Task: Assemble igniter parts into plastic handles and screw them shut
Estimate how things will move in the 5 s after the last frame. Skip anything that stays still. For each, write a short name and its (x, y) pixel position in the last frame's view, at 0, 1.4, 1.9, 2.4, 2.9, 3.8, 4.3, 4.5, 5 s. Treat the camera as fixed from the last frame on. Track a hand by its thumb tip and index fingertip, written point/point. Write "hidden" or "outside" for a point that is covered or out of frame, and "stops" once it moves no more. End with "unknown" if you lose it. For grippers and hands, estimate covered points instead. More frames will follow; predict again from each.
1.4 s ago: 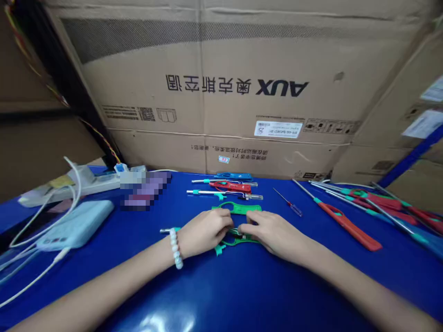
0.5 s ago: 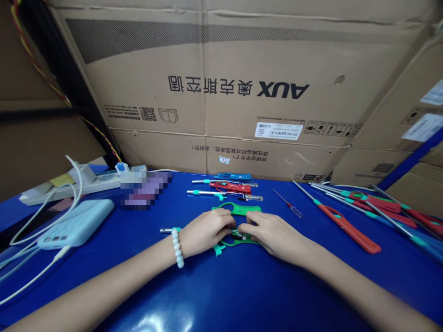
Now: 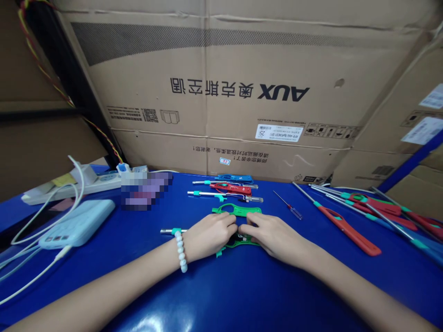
igniter assembly with metal tube: (237, 234) (235, 230) (230, 228) (227, 226) (227, 227) (235, 226) (234, 225) (233, 222) (202, 228)
left hand: (233, 232)/(231, 235) (227, 230)/(235, 235) (225, 227)/(236, 231) (221, 228)/(235, 230) (224, 229)/(235, 225) (226, 234)/(226, 238) (226, 235)/(227, 237) (227, 234)/(227, 236) (229, 240)/(231, 241)
right hand: (251, 233)/(243, 236) (254, 235)/(250, 235) (248, 234)/(237, 235) (248, 236)/(238, 235) (247, 235)/(238, 233) (247, 235)/(240, 235) (250, 232)/(241, 230) (254, 232)/(247, 231) (246, 224)/(243, 224)

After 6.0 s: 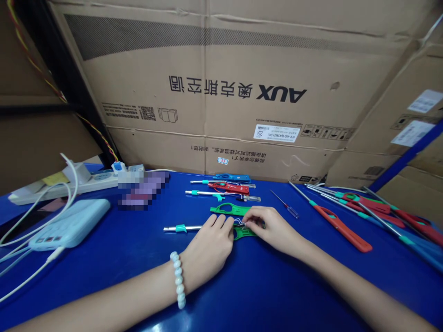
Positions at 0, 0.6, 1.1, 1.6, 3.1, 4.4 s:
igniter assembly with metal tube: (199, 228) (230, 226) (226, 226) (225, 226) (236, 228) (237, 227)
small teal plastic trigger: hidden (216, 251) (214, 252) (214, 256) (234, 229) (235, 229)
left hand: (227, 238)/(229, 234) (223, 247)/(227, 240) (214, 267)/(222, 249) (207, 258)/(213, 255) (233, 226)/(235, 228) (230, 221)/(236, 227)

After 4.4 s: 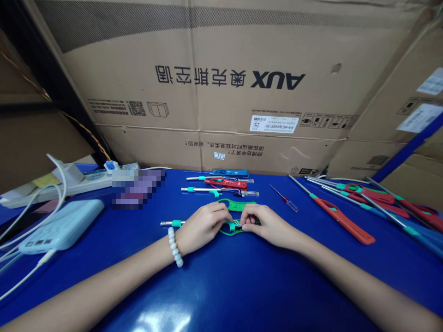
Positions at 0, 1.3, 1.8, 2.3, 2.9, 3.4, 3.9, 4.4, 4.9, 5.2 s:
igniter assembly with metal tube: (234, 223) (233, 223) (193, 222) (197, 222) (203, 222) (218, 222) (217, 222) (212, 221) stops
left hand: (226, 218)/(233, 224) (232, 226)/(232, 227) (231, 231)/(229, 232) (228, 235)/(229, 233) (227, 241)/(232, 236) (219, 211)/(231, 212) (215, 214)/(224, 218) (208, 219)/(209, 227) (208, 217)/(210, 224) (214, 211)/(218, 211)
right hand: (243, 226)/(244, 228) (245, 227)/(247, 229) (254, 237)/(249, 236) (257, 239)/(244, 239) (256, 217)/(247, 221) (256, 219)/(252, 227) (255, 220)/(251, 227) (257, 204)/(249, 203) stops

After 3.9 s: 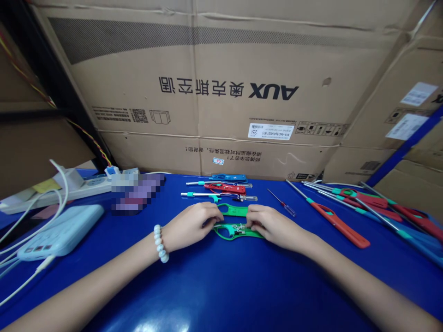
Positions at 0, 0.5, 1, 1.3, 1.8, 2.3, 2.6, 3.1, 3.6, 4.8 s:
green plastic handle cover half: (234, 210) (234, 210) (233, 210) (233, 210) (233, 209) (233, 211) (236, 221) (236, 224) stops
left hand: (215, 219)/(224, 222) (208, 224)/(209, 231) (208, 222)/(210, 228) (214, 216)/(217, 215) (213, 212)/(218, 214) (215, 212)/(222, 212) (215, 222)/(225, 213) (216, 224)/(223, 221) (216, 225)/(222, 225) (216, 226)/(218, 229)
right hand: (254, 224)/(250, 231) (256, 208)/(248, 207) (252, 212)/(247, 207) (253, 209)/(249, 209) (254, 208)/(251, 210) (247, 214)/(239, 208) (246, 225)/(242, 219) (246, 231)/(242, 223) (245, 232)/(241, 224) (248, 225)/(245, 223)

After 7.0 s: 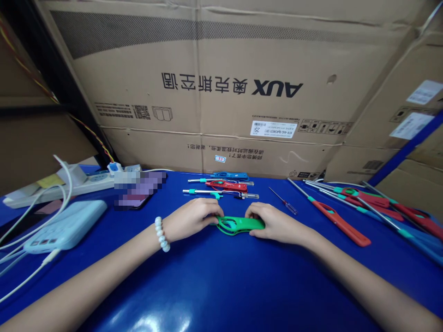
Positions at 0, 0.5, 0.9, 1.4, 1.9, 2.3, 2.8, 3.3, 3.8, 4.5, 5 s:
green plastic handle cover half: (238, 222) (239, 219) (238, 212) (236, 194) (237, 196) (238, 197) (239, 200) (241, 215) (240, 216) (239, 223) (238, 224)
left hand: (221, 220)/(224, 221) (222, 217)/(224, 219) (218, 212)/(221, 212) (216, 203)/(217, 201) (217, 204)/(218, 203) (218, 206)/(219, 203) (217, 207)/(219, 205) (221, 215)/(223, 216) (221, 216)/(224, 216) (220, 221)/(222, 222) (218, 221)/(221, 222)
right hand: (253, 233)/(248, 224) (251, 233)/(248, 221) (251, 221)/(247, 214) (248, 224)/(243, 221) (249, 223)/(242, 222) (249, 224)/(242, 223) (251, 217)/(247, 215) (251, 221)/(246, 213) (254, 221)/(248, 216) (257, 234)/(250, 222) (256, 234)/(249, 223)

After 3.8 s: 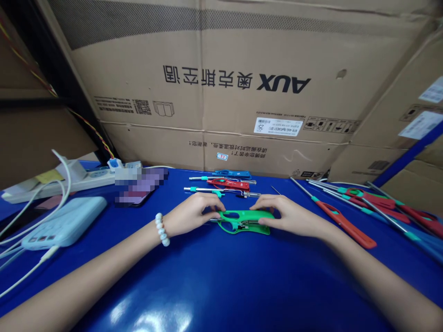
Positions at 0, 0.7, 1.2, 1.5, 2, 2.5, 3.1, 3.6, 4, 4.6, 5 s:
green plastic handle base half: (240, 230) (239, 230) (240, 229) (239, 229) (239, 229) (238, 220) (237, 213) (241, 202) (236, 216) (236, 220) (236, 216)
green plastic handle cover half: (242, 215) (241, 222) (240, 223) (240, 223) (239, 224) (238, 214) (237, 210) (240, 199) (236, 213) (236, 217) (236, 213)
igniter assembly with metal tube: (214, 220) hidden hidden hidden hidden (173, 205) (181, 196) (214, 193) (180, 205) (181, 209) (178, 202)
left hand: (223, 214)/(226, 215) (222, 220)/(224, 221) (220, 220)/(223, 221) (219, 221)/(221, 222) (218, 223)/(222, 222) (221, 215)/(223, 215) (224, 214)/(229, 195) (206, 194)/(199, 194) (226, 213)/(217, 215) (229, 217)/(220, 222) (229, 217)/(223, 217)
right hand: (257, 221)/(250, 215) (259, 233)/(252, 222) (259, 234)/(251, 223) (256, 234)/(252, 223) (253, 240)/(251, 226) (248, 219)/(251, 222) (247, 219)/(252, 218) (254, 210)/(257, 207) (246, 221)/(250, 220) (246, 222)/(250, 223) (244, 225)/(248, 224)

